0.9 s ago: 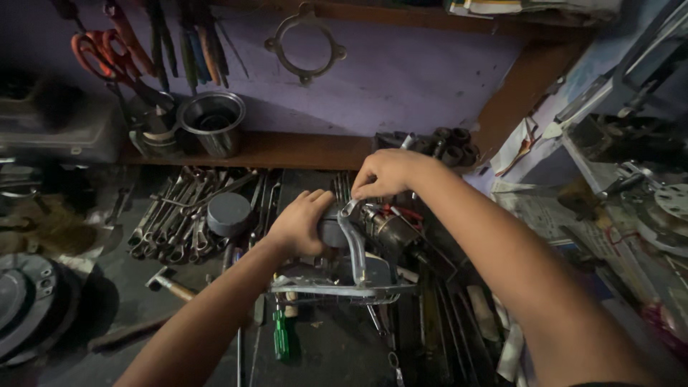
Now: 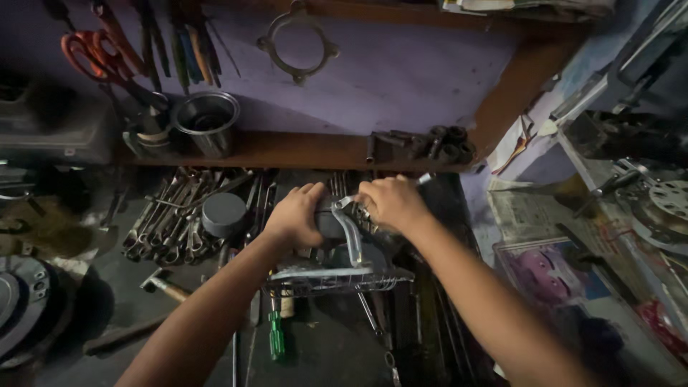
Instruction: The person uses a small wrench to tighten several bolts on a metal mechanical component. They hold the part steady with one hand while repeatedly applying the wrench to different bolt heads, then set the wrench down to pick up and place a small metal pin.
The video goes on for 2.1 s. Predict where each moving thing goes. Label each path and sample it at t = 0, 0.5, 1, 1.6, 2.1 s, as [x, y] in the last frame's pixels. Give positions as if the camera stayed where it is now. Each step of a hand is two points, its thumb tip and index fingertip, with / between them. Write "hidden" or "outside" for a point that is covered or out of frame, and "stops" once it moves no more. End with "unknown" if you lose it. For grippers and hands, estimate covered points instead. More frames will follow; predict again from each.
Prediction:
small silver wrench: [384, 190] [378, 209] [397, 199] [409, 275] [394, 299]
left hand: [329, 244]/[321, 198] [324, 237]/[319, 194] [326, 237]/[326, 195] [325, 236]/[311, 190] [326, 243]/[304, 199]
right hand: [355, 197]/[366, 198] [355, 200]/[367, 214] [385, 184]/[387, 207] [409, 252]/[402, 235] [374, 259]/[364, 243]

